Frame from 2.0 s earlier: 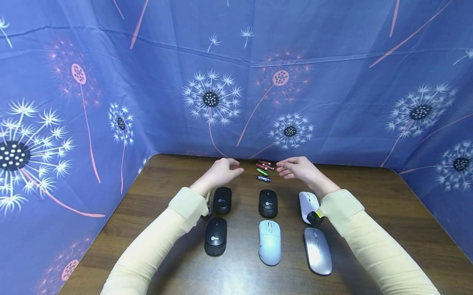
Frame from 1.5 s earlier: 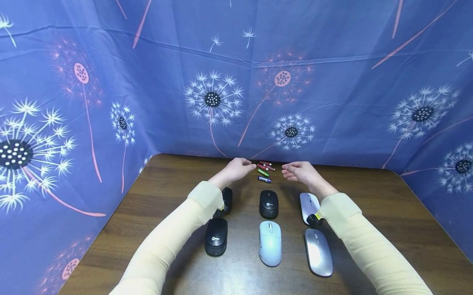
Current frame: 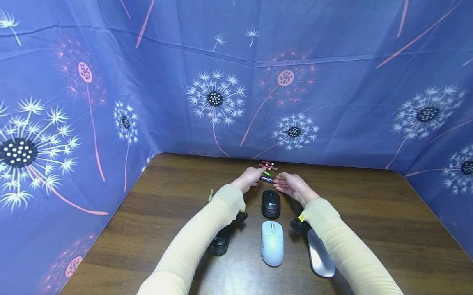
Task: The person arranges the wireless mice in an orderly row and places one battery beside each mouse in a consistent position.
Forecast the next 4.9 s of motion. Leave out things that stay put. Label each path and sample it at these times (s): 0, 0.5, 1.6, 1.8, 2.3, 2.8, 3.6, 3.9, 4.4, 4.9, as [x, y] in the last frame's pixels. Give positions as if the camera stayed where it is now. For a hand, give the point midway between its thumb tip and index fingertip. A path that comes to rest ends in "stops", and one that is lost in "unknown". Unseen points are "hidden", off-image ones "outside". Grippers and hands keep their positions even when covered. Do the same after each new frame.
blue battery: [267, 179] [267, 180] [267, 178] [267, 175] [266, 171] [264, 172] [259, 176] [258, 180] [257, 188] [256, 195]
left hand: [268, 170] [267, 171] [265, 169] [265, 168] [264, 167] [261, 168] [258, 178] [259, 183] [260, 196] [259, 203]
right hand: [284, 177] [284, 177] [284, 175] [284, 173] [280, 171] [278, 170] [270, 173] [267, 176] [263, 183] [262, 190]

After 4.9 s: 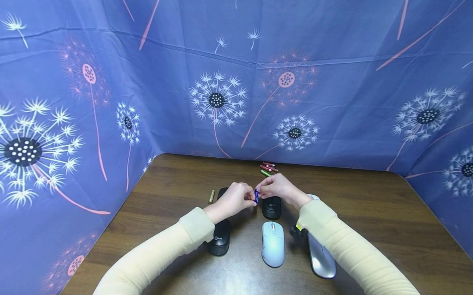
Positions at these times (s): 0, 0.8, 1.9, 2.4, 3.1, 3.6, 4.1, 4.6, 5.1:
left hand: [260, 204] [259, 208] [257, 210] [256, 210] [257, 210] [259, 194] [267, 177] [269, 167] [271, 162]
right hand: [262, 191] [263, 194] [261, 197] [261, 197] [263, 192] [272, 184] [280, 178] [283, 174] [283, 175]

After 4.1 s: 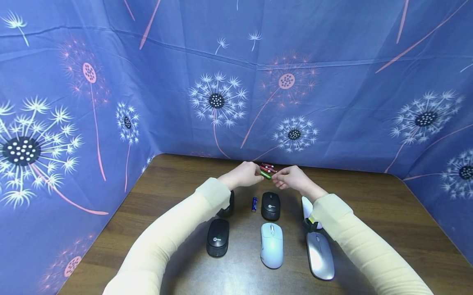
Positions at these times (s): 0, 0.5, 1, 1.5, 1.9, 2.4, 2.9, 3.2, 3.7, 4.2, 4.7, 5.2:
green battery: [265, 175] [265, 175] [265, 175] [267, 175] [267, 176] [266, 176] [267, 176] [268, 176] [270, 175] [272, 173] [275, 172] [280, 170]
left hand: [266, 178] [268, 168] [270, 164] [270, 166] [269, 168] [270, 169] [270, 169] [270, 169] [270, 170] [270, 171] [275, 169] [279, 168]
right hand: [280, 179] [282, 175] [282, 176] [280, 176] [280, 176] [279, 175] [279, 176] [280, 176] [281, 176] [285, 174] [286, 172] [290, 170]

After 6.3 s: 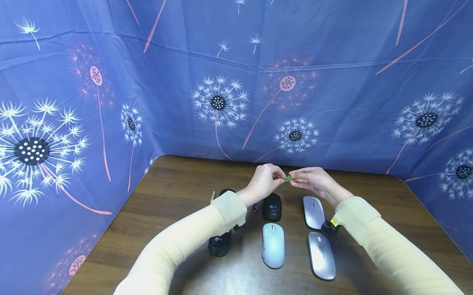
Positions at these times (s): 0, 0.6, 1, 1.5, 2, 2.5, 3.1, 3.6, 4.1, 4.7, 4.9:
green battery: [288, 178] [293, 186] [296, 196] [299, 209] [299, 212] [298, 213] [297, 215] [297, 216] [297, 215] stops
left hand: [290, 180] [300, 197] [304, 206] [305, 213] [303, 217] [303, 219] [302, 221] [301, 221] [301, 220] [297, 210] [291, 200]
right hand: [298, 175] [300, 184] [301, 191] [303, 198] [304, 203] [303, 204] [303, 207] [302, 207] [301, 205] [300, 195] [299, 191]

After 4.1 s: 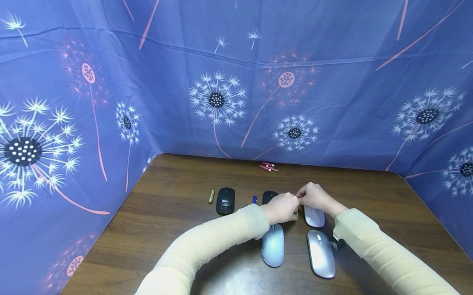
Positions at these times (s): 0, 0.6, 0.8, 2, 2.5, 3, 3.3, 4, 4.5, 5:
left hand: [301, 218] [296, 208] [291, 198] [269, 159] [263, 153] [265, 156] [266, 159] [267, 163] stops
right hand: [301, 203] [300, 193] [299, 189] [295, 161] [290, 162] [288, 164] [285, 165] [282, 168] stops

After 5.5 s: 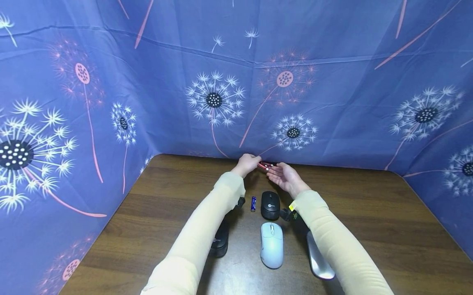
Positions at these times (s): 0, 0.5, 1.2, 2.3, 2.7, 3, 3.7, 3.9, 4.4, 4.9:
red battery: [263, 166] [263, 164] [264, 161] [254, 161] [245, 166] [237, 171] [221, 185] [217, 190] [209, 201] [204, 214]
left hand: [264, 163] [262, 158] [264, 157] [253, 158] [243, 165] [235, 171] [219, 189] [216, 195] [207, 207] [204, 223]
right hand: [280, 167] [282, 165] [280, 162] [269, 162] [259, 166] [251, 170] [233, 182] [228, 186] [217, 196] [211, 208]

